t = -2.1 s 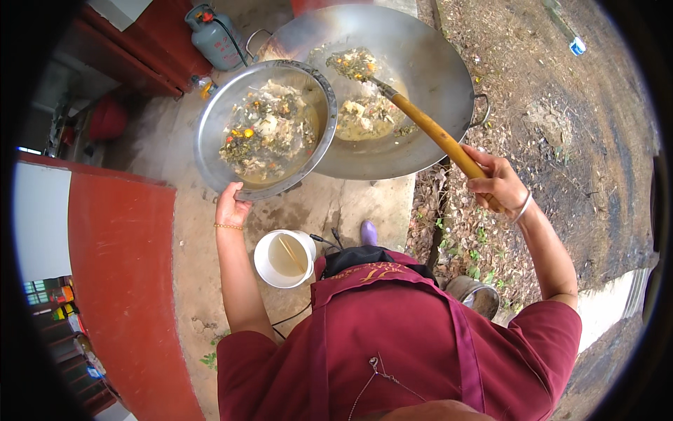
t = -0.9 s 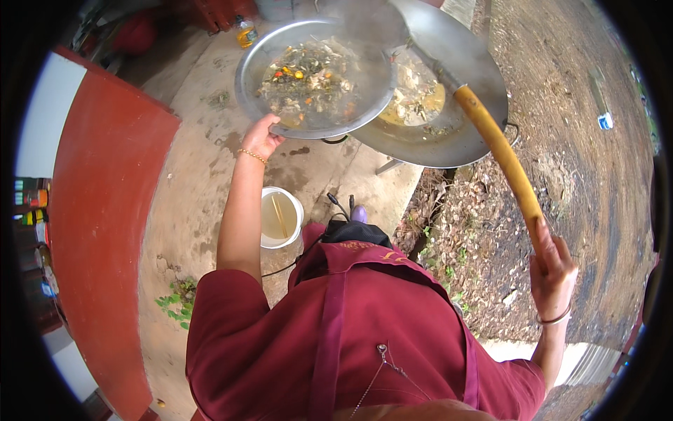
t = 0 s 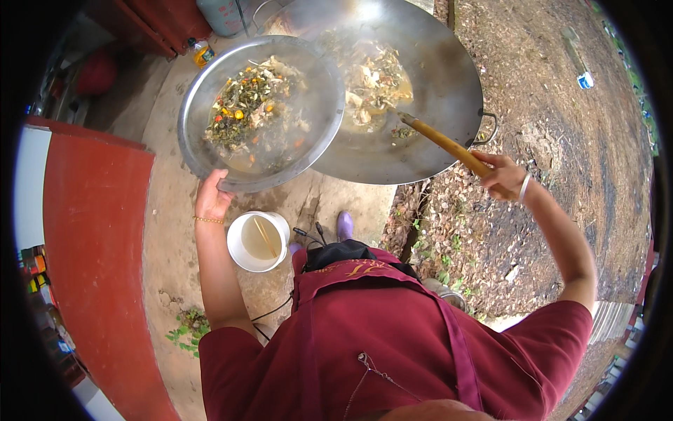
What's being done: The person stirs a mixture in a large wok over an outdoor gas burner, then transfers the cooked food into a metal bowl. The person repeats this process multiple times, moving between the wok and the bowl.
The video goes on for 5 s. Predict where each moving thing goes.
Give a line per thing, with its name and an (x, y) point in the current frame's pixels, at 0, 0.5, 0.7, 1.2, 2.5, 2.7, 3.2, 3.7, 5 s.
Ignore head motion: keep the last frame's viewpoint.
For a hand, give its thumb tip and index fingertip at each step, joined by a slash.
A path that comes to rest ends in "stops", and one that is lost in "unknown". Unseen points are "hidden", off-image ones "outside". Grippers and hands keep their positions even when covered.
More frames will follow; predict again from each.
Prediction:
long wooden-handled metal spatula: (431, 134) (400, 131) (404, 145) (437, 148) (459, 119) (483, 122) (436, 94) (417, 101) (381, 131)
right hand: (483, 185)/(473, 154) (435, 193)/(434, 162) (438, 211)/(439, 178) (482, 252)/(487, 207) (520, 236)/(524, 192) (527, 184)/(524, 150) (473, 139)/(465, 114) (454, 164)/(452, 138) (507, 237)/(491, 220)

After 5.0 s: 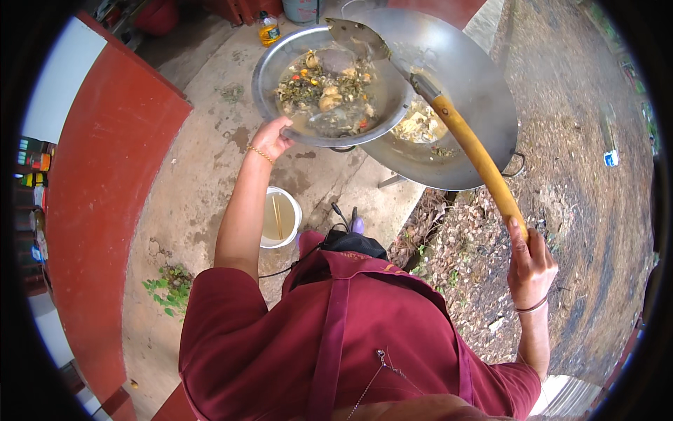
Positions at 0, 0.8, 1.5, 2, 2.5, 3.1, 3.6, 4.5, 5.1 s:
large metal bowl: (332, 86) (331, 88) (333, 89) (334, 89) (312, 108) (279, 186) stops
long wooden-handled metal spatula: (452, 121) (501, 182) (435, 151) (435, 151) (435, 151) (435, 151) (435, 151) (437, 123) (466, 109)
left hand: (289, 121)/(290, 116) (280, 124)/(281, 121) (281, 124)/(283, 121) (283, 129)/(282, 124) (261, 154)/(256, 151) (270, 223)/(267, 221) (269, 220)/(267, 221) (209, 232)/(199, 240) (212, 231)/(205, 232)
right hand: (524, 242)/(517, 217) (548, 224)/(538, 204) (425, 75)/(418, 81) (406, 68)/(398, 59) (372, 73)/(372, 76) (316, 150)/(314, 160) (313, 159)/(315, 164) (466, 150)/(464, 138) (530, 126)/(517, 113)

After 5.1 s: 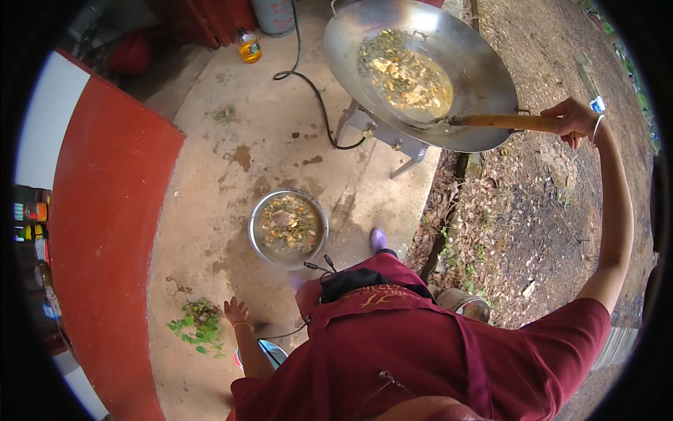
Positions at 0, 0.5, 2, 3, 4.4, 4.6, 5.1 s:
long wooden-handled metal spatula: (484, 121) (456, 102) (478, 156) (441, 253) (361, 270) (415, 238) (541, 129)
left hand: (233, 298)/(226, 299) (261, 336)/(261, 336) (286, 360)/(286, 361) (277, 375)/(276, 376) (298, 383)/(300, 383) (284, 364)/(285, 364) (279, 352)/(278, 352)
right hand: (559, 132)/(542, 113) (487, 149)/(481, 122) (509, 225)/(509, 184) (501, 309)/(501, 284) (465, 272)/(444, 248) (518, 281)/(511, 252) (581, 165)/(569, 138)

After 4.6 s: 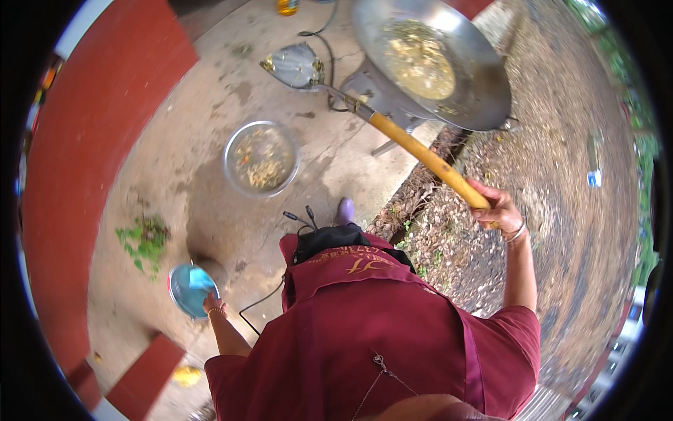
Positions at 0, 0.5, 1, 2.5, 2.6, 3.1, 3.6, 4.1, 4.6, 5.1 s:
long wooden-handled metal spatula: (389, 128) (511, 116) (461, 88) (457, 118) (456, 117) (415, 145) (307, 183) (319, 161) (480, 116) (481, 113)
left hand: (209, 291)/(210, 293) (209, 271)/(209, 273) (232, 321)/(227, 327) (215, 308)/(213, 310) (215, 309)/(215, 313) (206, 309)/(204, 312) (222, 354)/(220, 358) (248, 351)/(250, 353) (211, 279)/(208, 281) (233, 315)/(225, 323)
right hand: (477, 215)/(471, 180) (547, 157)/(539, 135) (479, 127)/(479, 111) (474, 177)/(479, 154) (476, 181)/(480, 158) (459, 228)/(460, 199) (351, 205)/(337, 188) (382, 186)/(367, 168) (522, 200)/(524, 171) (523, 145)/(513, 131)

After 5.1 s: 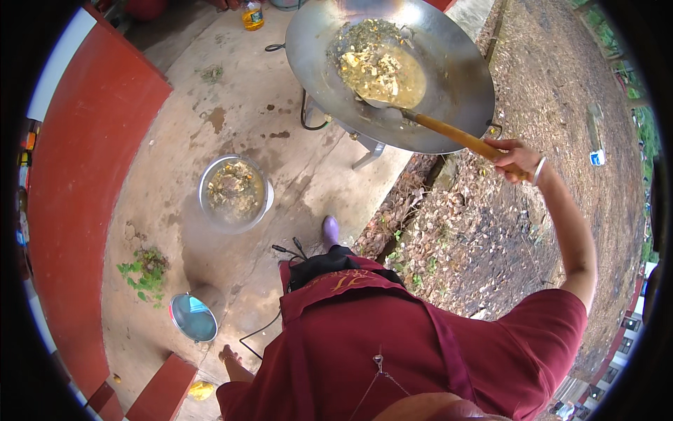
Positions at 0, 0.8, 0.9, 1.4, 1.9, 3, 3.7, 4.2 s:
long wooden-handled metal spatula: (440, 127) (404, 91) (404, 101) (406, 146) (397, 173) (247, 214) (314, 189) (478, 135)
left hand: (226, 343)/(222, 350) (221, 341)/(218, 344) (221, 338)/(217, 341) (206, 332)/(206, 331) (209, 336)/(210, 338) (258, 383)/(260, 385) (231, 343)/(230, 345) (220, 314)/(218, 318)
right hand: (495, 164)/(484, 143) (434, 152)/(436, 129) (435, 165)/(439, 141) (436, 220)/(443, 191) (437, 265)/(446, 233) (292, 219)/(273, 208) (424, 266)/(416, 229) (536, 172)/(524, 146)

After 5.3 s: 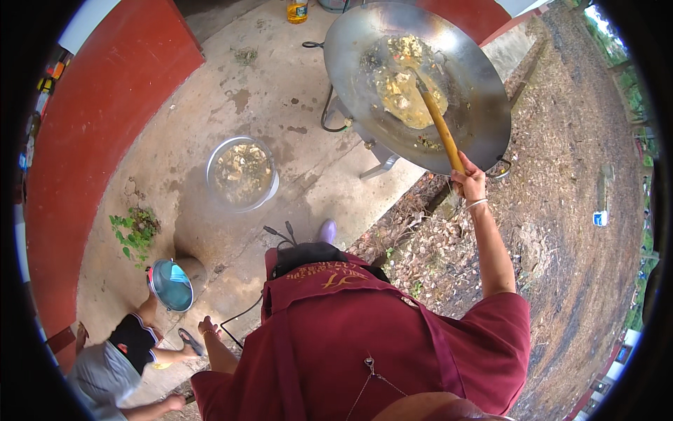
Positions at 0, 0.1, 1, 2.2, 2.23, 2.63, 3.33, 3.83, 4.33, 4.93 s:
long wooden-handled metal spatula: (431, 107) (429, 110) (350, 173) (231, 190) (228, 191) (283, 200) (456, 169) (443, 83) (455, 89) (504, 137)
left hand: (207, 316)/(205, 319) (205, 315)/(202, 318) (194, 315)/(188, 317) (226, 363)/(227, 365) (227, 362)/(228, 364) (220, 348)/(222, 349) (204, 295)/(198, 298) (219, 333)/(219, 336) (228, 324)/(229, 327) (218, 308)/(223, 310)
right hand: (452, 171)/(459, 151) (451, 176)/(457, 155) (406, 269)/(408, 239) (261, 186)/(253, 176) (260, 184)/(249, 176) (351, 238)/(344, 214) (512, 217)/(504, 193) (478, 112)/(468, 104) (496, 122)/(493, 107) (541, 176)/(538, 157)

